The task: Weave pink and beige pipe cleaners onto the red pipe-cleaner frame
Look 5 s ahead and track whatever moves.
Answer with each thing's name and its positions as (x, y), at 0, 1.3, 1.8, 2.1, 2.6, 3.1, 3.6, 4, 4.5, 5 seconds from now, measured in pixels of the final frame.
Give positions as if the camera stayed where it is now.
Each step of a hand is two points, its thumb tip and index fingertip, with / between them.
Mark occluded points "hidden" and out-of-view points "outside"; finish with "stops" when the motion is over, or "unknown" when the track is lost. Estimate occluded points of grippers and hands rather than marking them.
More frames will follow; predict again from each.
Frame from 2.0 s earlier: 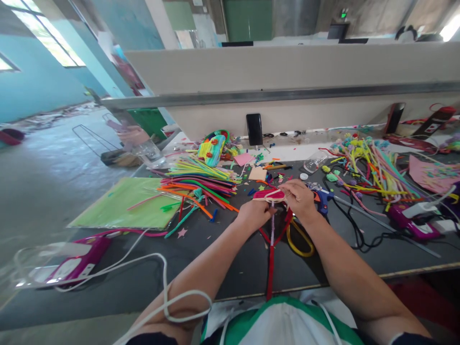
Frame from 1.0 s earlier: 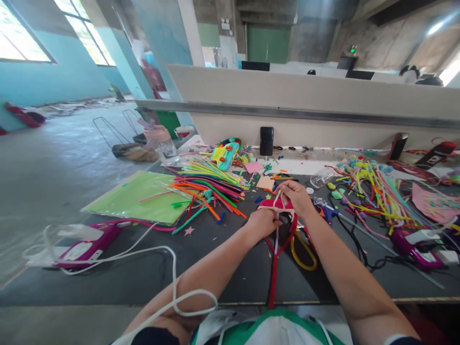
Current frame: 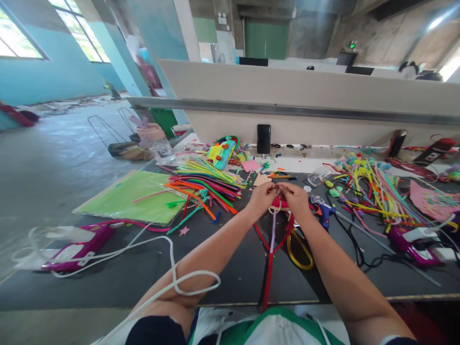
red pipe-cleaner frame with pink and beige weave: (276, 209) (275, 208) (276, 209) (276, 209) (275, 208) (274, 203) (272, 203) (272, 201) stops
left hand: (275, 190)/(277, 195) (263, 193)/(260, 193) (267, 201)/(265, 198) (273, 214)/(278, 205) (268, 207)/(269, 209) (271, 205)/(273, 204) (268, 207)/(268, 204) (264, 204)/(263, 205) (259, 203)/(259, 205) (255, 195)/(252, 185)
right hand: (280, 187)/(276, 185) (291, 189)/(293, 190) (286, 192)/(283, 189) (286, 192)/(283, 189) (283, 196)/(279, 193) (283, 201)/(279, 201) stops

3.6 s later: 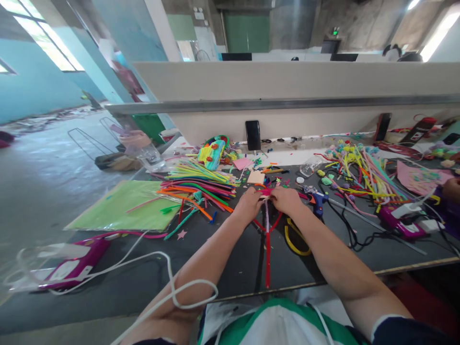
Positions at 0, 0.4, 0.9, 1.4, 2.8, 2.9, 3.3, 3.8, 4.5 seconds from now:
red pipe-cleaner frame with pink and beige weave: (267, 197) (266, 195) (264, 195) (264, 195) (276, 192) (275, 194) (273, 196) (273, 197) (269, 194)
left hand: (263, 201)/(263, 198) (259, 199)/(258, 200) (254, 199)/(254, 201) (249, 191)/(245, 181) (268, 206)/(269, 206) (269, 205)/(270, 204) (272, 204)/(273, 206) (274, 203)/(271, 206) (270, 197)/(267, 202)

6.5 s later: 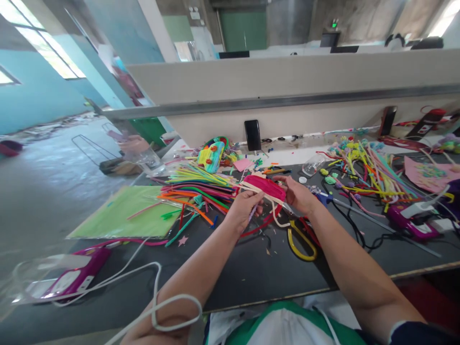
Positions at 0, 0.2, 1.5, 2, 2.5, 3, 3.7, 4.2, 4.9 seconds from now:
left hand: (266, 192)/(261, 200) (270, 189)/(264, 198) (273, 191)/(267, 200) (270, 189)/(264, 197) (261, 187)/(256, 194) (269, 188)/(266, 190) (265, 186)/(261, 194) stops
right hand: (285, 179)/(275, 180) (278, 194)/(273, 195) unknown

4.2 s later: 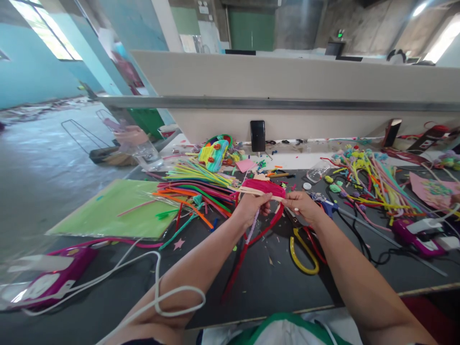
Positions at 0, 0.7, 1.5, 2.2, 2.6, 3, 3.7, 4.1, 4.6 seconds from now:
right hand: (282, 201)/(286, 206) (284, 202)/(282, 204) (291, 192)/(286, 201) (283, 203)/(281, 196) (280, 196)/(282, 200) (282, 195)/(284, 200) (281, 196)/(283, 201) (279, 198)/(281, 203) (282, 196)/(281, 198)

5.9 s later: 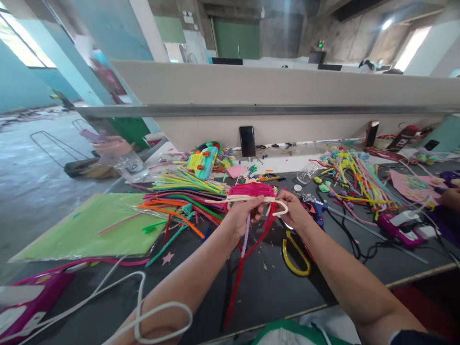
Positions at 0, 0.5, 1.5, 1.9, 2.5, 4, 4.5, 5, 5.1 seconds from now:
red pipe-cleaner frame with pink and beige weave: (251, 196) (251, 196) (251, 197) (251, 197) (250, 197) (253, 201) (259, 202) (260, 204) (257, 202)
left hand: (264, 197)/(262, 206) (265, 197)/(262, 208) (265, 199)/(265, 203) (266, 199)/(266, 201) (264, 198)/(263, 203) (266, 205)/(264, 204) (266, 206)/(264, 211) (280, 216)/(277, 218) (282, 212)/(281, 216)
right hand: (277, 201)/(278, 201) (276, 201)/(274, 199) (273, 203)/(274, 202) (273, 203)/(273, 201) (270, 204)/(272, 202) (277, 216)/(273, 215) (276, 210)/(277, 210) stops

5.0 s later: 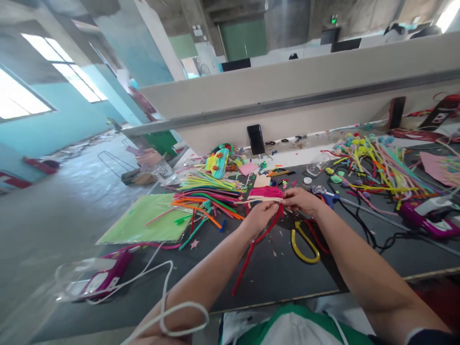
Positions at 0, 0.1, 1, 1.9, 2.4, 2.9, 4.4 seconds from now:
red pipe-cleaner frame with pink and beige weave: (265, 196) (262, 194) (258, 197) (257, 195) (256, 195) (257, 195) (262, 189)
right hand: (281, 202)/(283, 203) (280, 202)/(280, 203) (272, 203)/(277, 207) (273, 203)/(276, 205) (272, 204)/(273, 209) (276, 195)/(278, 200) (283, 192)/(279, 189)

